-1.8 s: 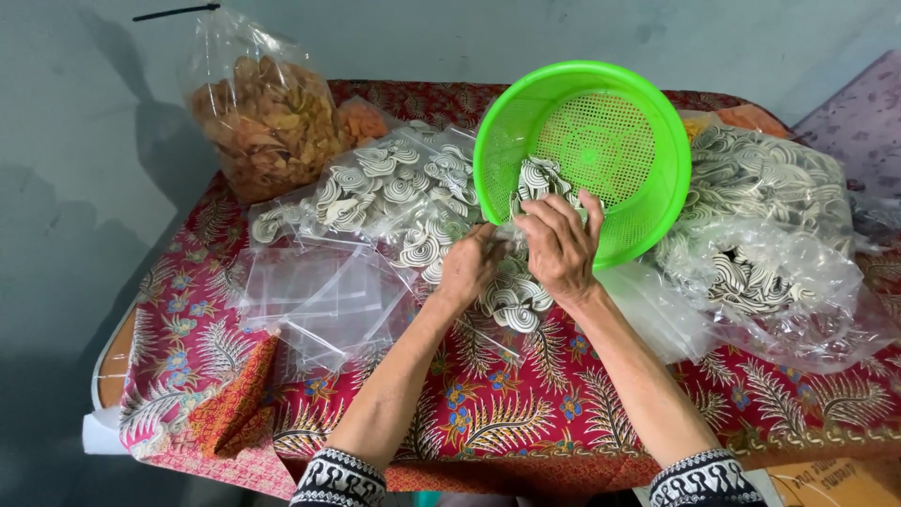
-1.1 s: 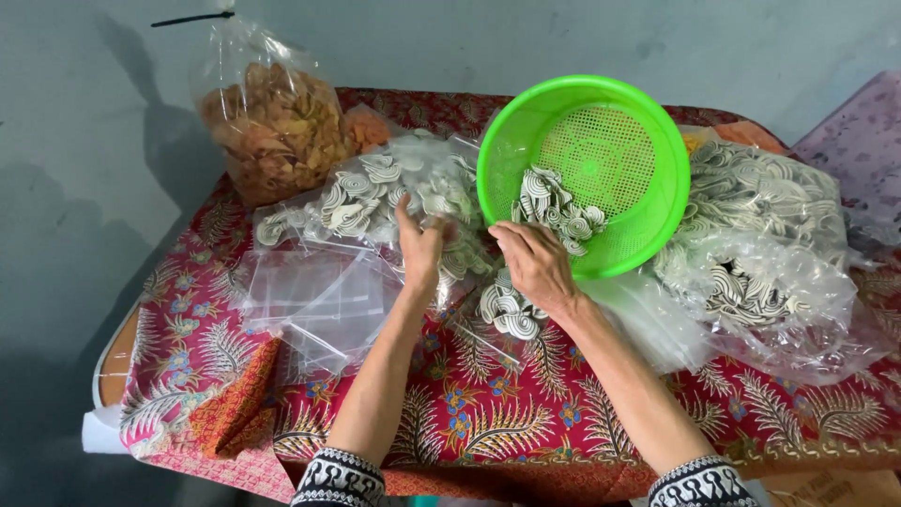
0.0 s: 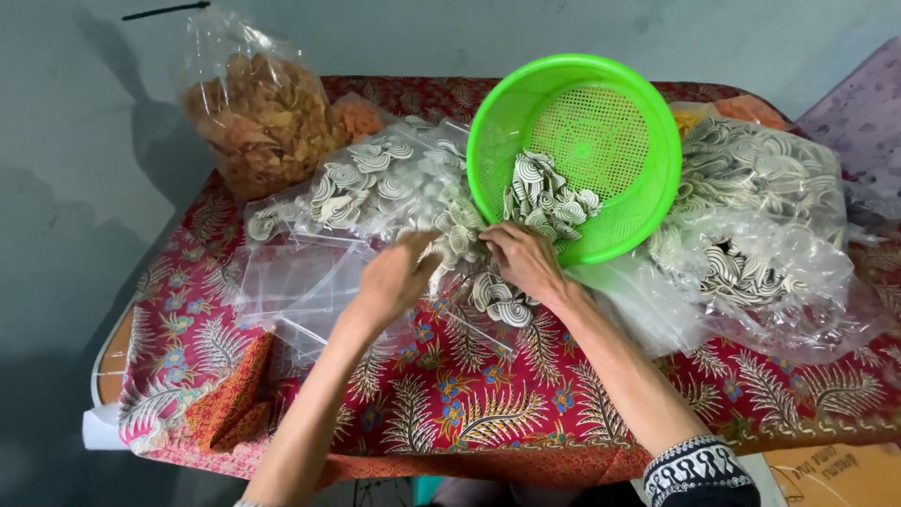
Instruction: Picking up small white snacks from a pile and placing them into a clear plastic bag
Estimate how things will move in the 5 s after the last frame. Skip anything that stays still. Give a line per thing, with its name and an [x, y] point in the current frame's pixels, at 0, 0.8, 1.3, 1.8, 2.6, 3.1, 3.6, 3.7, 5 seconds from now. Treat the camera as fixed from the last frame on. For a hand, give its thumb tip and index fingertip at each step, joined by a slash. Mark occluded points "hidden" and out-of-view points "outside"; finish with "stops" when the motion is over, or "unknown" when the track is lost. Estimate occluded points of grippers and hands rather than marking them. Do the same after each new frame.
small clear bag filled with spiral snacks: [445, 246] [434, 263] stops
small empty clear plastic bag: [303, 279] [303, 279] [303, 279] [301, 282] [293, 276] [447, 178] [480, 187] [480, 188] [473, 172]
left hand: [439, 260]/[443, 238] [468, 373]/[464, 331] [367, 322]/[359, 294] [332, 335]/[330, 278] [301, 272]/[298, 293] [408, 187]/[427, 167] [442, 202]/[440, 189] [438, 200]/[434, 187] [506, 229]/[523, 214]
right hand: [492, 247]/[486, 242] [480, 253]/[480, 235] [481, 255]/[476, 242] [483, 255]/[478, 242] [484, 254]/[477, 242] [491, 242]/[487, 235] [492, 238]/[490, 211] [493, 237]/[492, 211] [520, 212]/[509, 212]

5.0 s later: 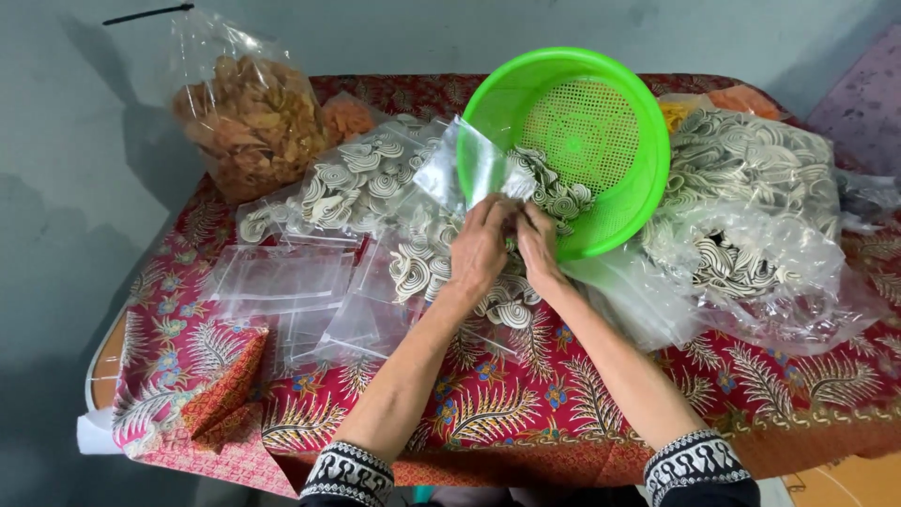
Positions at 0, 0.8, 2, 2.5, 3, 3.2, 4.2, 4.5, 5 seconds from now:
small empty clear plastic bag: [463, 169] [467, 170] [466, 174] [463, 185] [459, 191] stops
left hand: [499, 226]/[515, 210] [499, 225]/[493, 201] [493, 216]/[503, 198] [492, 216]/[500, 210] [490, 214]/[496, 211] [490, 213]/[496, 213] [489, 211]/[492, 207] [489, 214]/[489, 207] [481, 215]/[483, 201]
right hand: [512, 208]/[502, 208] [504, 209]/[496, 206] [503, 208]/[499, 200] [502, 214]/[496, 206] [493, 217]/[490, 205] [494, 217]/[490, 206] [500, 220]/[490, 210] [502, 219]/[488, 211] [495, 224]/[483, 207]

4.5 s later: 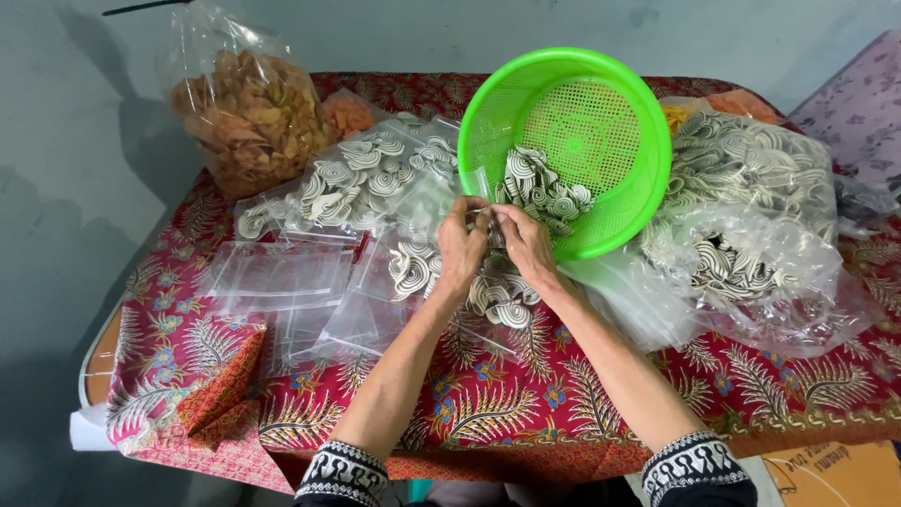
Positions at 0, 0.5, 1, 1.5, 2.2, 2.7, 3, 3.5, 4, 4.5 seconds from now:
small empty clear plastic bag: [459, 190] [458, 190] [483, 206] [491, 207] [490, 205] [491, 207] [491, 208] [491, 208] [492, 209] [496, 217]
left hand: [491, 213]/[491, 207] [483, 214]/[485, 200] [484, 205]/[497, 205] [490, 212]/[505, 201] [491, 217]/[511, 193] [489, 218]/[511, 193] [491, 218]/[512, 196] [495, 216]/[512, 195] [495, 216]/[513, 193] [498, 218]/[496, 213]
right hand: [504, 218]/[489, 210] [496, 223]/[484, 206] [507, 213]/[513, 180] [501, 209]/[497, 203] [507, 207]/[500, 207] [510, 208]/[501, 209] [511, 210]/[503, 211] [510, 209]/[503, 211] [514, 208]/[506, 207] [505, 217]/[499, 211]

